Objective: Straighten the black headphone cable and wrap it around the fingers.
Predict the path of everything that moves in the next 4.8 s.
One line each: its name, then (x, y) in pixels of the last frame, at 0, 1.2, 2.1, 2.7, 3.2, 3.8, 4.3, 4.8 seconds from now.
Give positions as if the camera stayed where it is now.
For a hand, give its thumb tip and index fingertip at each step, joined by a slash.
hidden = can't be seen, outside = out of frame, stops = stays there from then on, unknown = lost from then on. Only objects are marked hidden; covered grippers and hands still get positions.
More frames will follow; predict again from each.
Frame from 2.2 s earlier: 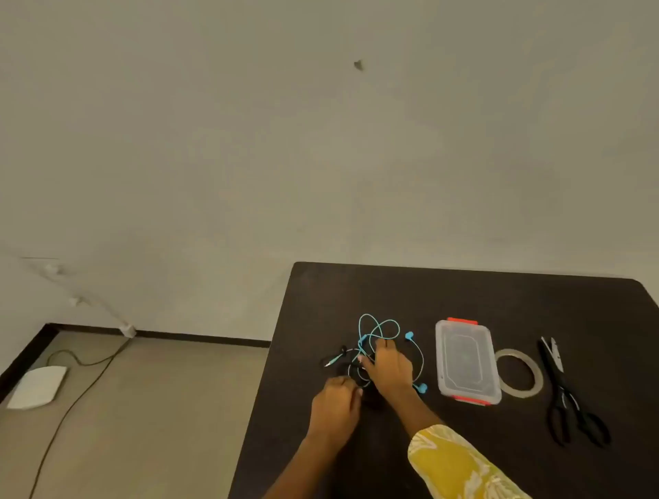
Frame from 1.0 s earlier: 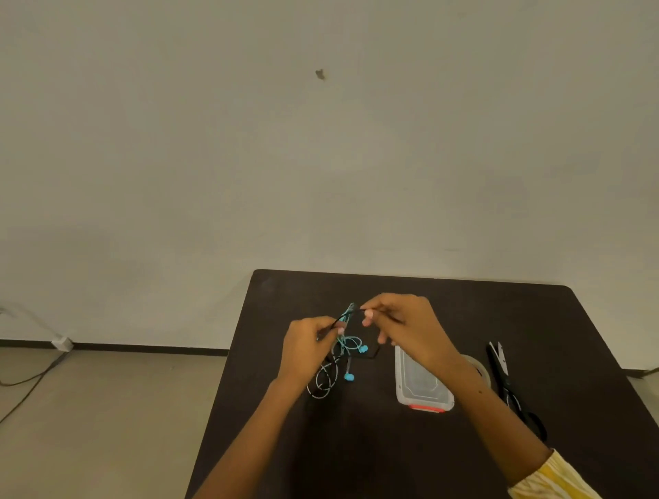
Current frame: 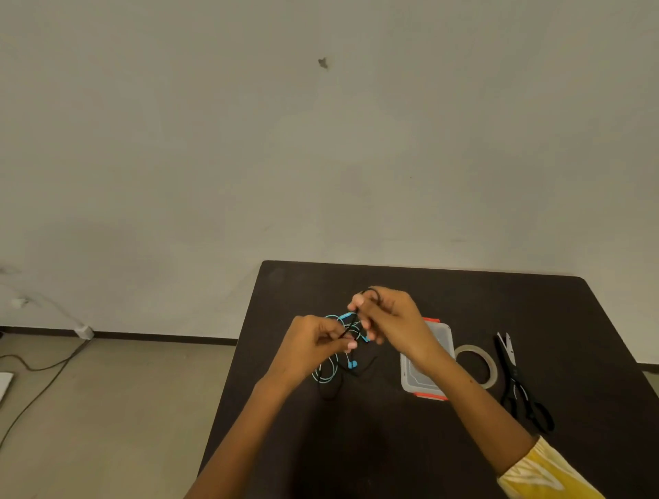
black wired earphones: (355, 321) (390, 312) (407, 327) (408, 327) (411, 327) (410, 326) (387, 310) (379, 300)
blue wired earphones: (338, 345) (319, 361) (338, 338) (332, 336) (330, 337) (322, 329) (348, 338) (348, 338)
left hand: (355, 343)/(348, 348) (327, 326)/(329, 324) (329, 280)/(339, 300) (328, 276)/(338, 293) (317, 255)/(325, 272) (325, 261)/(331, 274) (351, 268)/(357, 289) (380, 319)/(366, 304)
right hand: (356, 297)/(349, 311) (403, 279)/(419, 291) (408, 296)/(423, 314) (405, 301)/(413, 317) (408, 301)/(414, 317) (406, 299)/(409, 317) (388, 282)/(386, 291) (375, 289)/(368, 297)

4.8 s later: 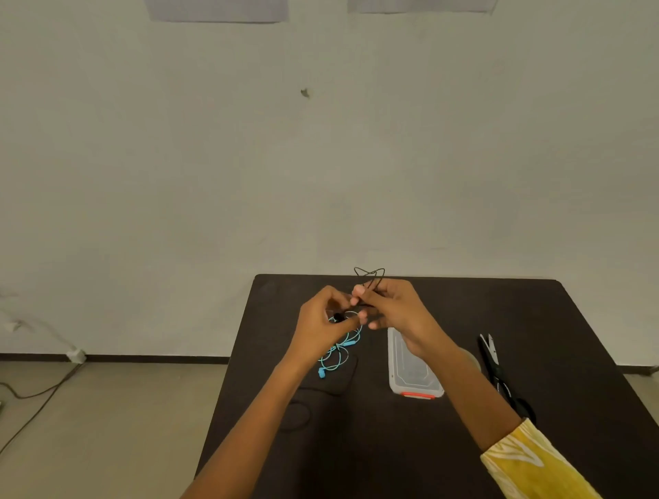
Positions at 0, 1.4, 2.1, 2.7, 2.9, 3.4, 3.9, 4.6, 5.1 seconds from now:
black wired earphones: (360, 298) (351, 351) (357, 369) (386, 413) (386, 435) (449, 443) (415, 464) (395, 461) (396, 466)
left hand: (362, 316)/(350, 304) (359, 360)/(356, 357) (353, 367)/(345, 366) (351, 411)/(353, 411) (376, 433)/(376, 434) (329, 452)/(337, 448) (348, 456)/(352, 447) (374, 469)/(374, 451) (363, 445)/(363, 450)
right hand: (355, 287)/(349, 296) (347, 337)/(350, 349) (354, 369)/(356, 364) (368, 433)/(371, 393) (380, 434)/(375, 423) (451, 442)/(456, 444) outside/(425, 438) (392, 466)/(383, 448) (379, 460)/(374, 451)

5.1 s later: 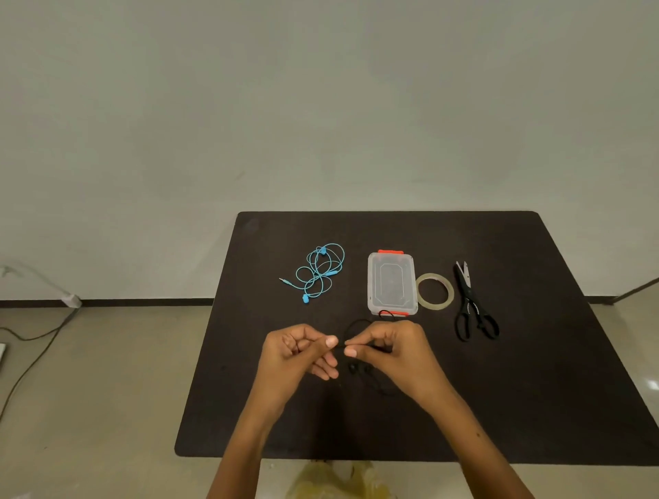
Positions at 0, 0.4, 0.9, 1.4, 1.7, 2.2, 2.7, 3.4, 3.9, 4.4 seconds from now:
black wired earphones: (362, 355) (363, 353) (362, 369) (372, 353) (371, 349) (374, 365) (369, 358) (371, 366) (369, 355) (367, 355)
left hand: (333, 339)/(333, 345) (300, 333)/(304, 336) (359, 346)/(365, 325) (320, 328)/(323, 317) (325, 336)/(325, 312) (361, 345)/(361, 310) (322, 337)/(326, 323) (358, 348)/(366, 332) (302, 337)/(307, 312) (354, 338)/(352, 295)
right hand: (347, 351)/(343, 344) (379, 344)/(376, 342) (356, 343)/(354, 342) (414, 343)/(412, 339) (405, 334)/(404, 331) (367, 338)/(365, 334) (403, 351)/(400, 347) (360, 347)/(357, 342) (406, 345)/(405, 345) (379, 339)/(379, 337)

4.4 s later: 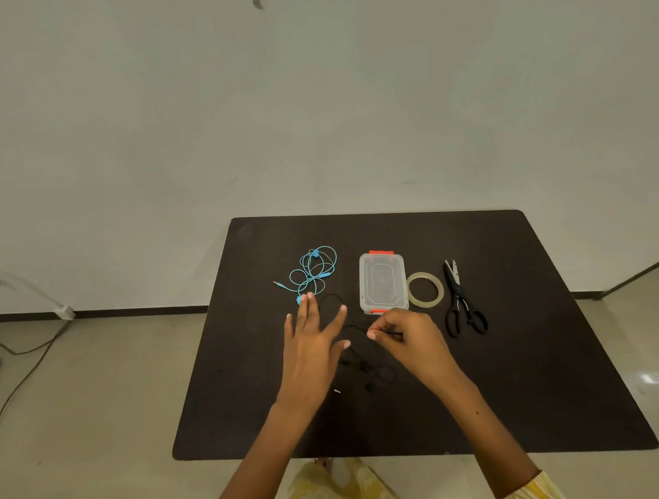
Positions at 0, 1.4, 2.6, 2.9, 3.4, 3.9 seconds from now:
black wired earphones: (358, 350) (358, 350) (359, 331) (356, 331) (366, 339) (363, 336)
left hand: (346, 334)/(343, 293) (340, 332)/(347, 324) (319, 323)/(325, 314) (306, 317)/(309, 301) (361, 328)/(370, 311) (333, 322)/(341, 309)
right hand: (369, 333)/(369, 332) (359, 335)/(355, 329) (387, 328)/(386, 323) (398, 324)/(394, 319) (361, 328)/(357, 323) (385, 330)/(382, 322)

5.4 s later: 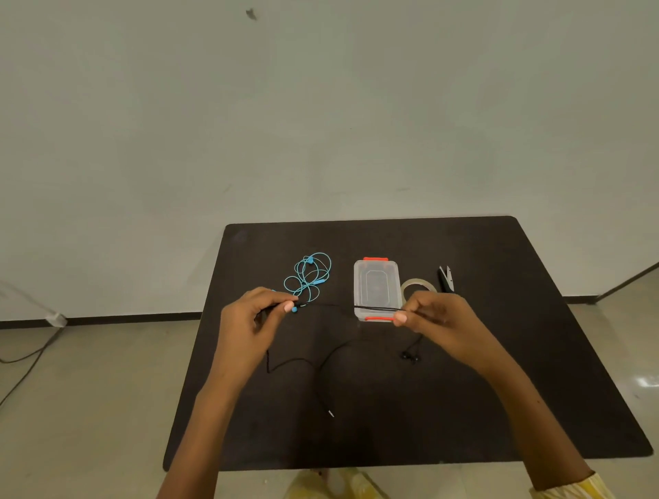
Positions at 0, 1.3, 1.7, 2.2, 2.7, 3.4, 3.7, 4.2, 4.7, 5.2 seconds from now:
black wired earphones: (335, 324) (346, 354) (343, 347) (340, 343) (351, 355) (337, 349) (336, 349) (342, 350) (330, 352) (340, 371)
left hand: (289, 304)/(297, 299) (325, 319)/(335, 313) (318, 320)/(326, 314) (305, 319)/(315, 314) (353, 331)/(360, 328) (320, 319)/(323, 313) (318, 322)/(324, 314) (349, 329)/(357, 324) (311, 318)/(318, 312) (312, 380)/(321, 365)
right hand: (396, 316)/(398, 323) (349, 323)/(346, 322) (350, 332)/(349, 343) (372, 332)/(367, 341) (347, 337)/(345, 343) (375, 332)/(375, 336) (373, 329)/(373, 336) (356, 329)/(354, 329) (391, 335)/(391, 330) (385, 379)/(384, 375)

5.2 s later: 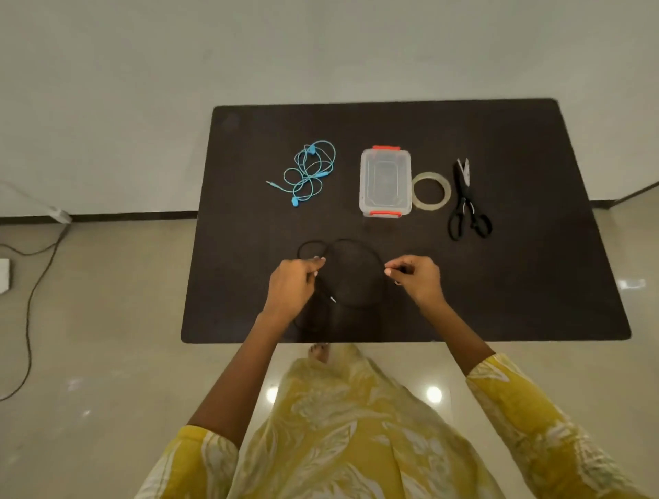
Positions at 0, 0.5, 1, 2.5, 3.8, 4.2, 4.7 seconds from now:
black wired earphones: (342, 262) (339, 261) (338, 256) (333, 233) (320, 238) (324, 249) (327, 241)
left hand: (314, 270)/(323, 256) (321, 281)/(325, 275) (308, 287)/(313, 280) (313, 231)/(324, 236) (315, 236)/(293, 192) (323, 256)/(308, 213) (332, 263)/(337, 215)
right hand: (387, 271)/(387, 267) (384, 270)/(382, 268) (337, 283)/(317, 255) (360, 233)/(356, 212) (317, 262)/(317, 262) (322, 267)/(315, 260) (329, 235)/(327, 228)

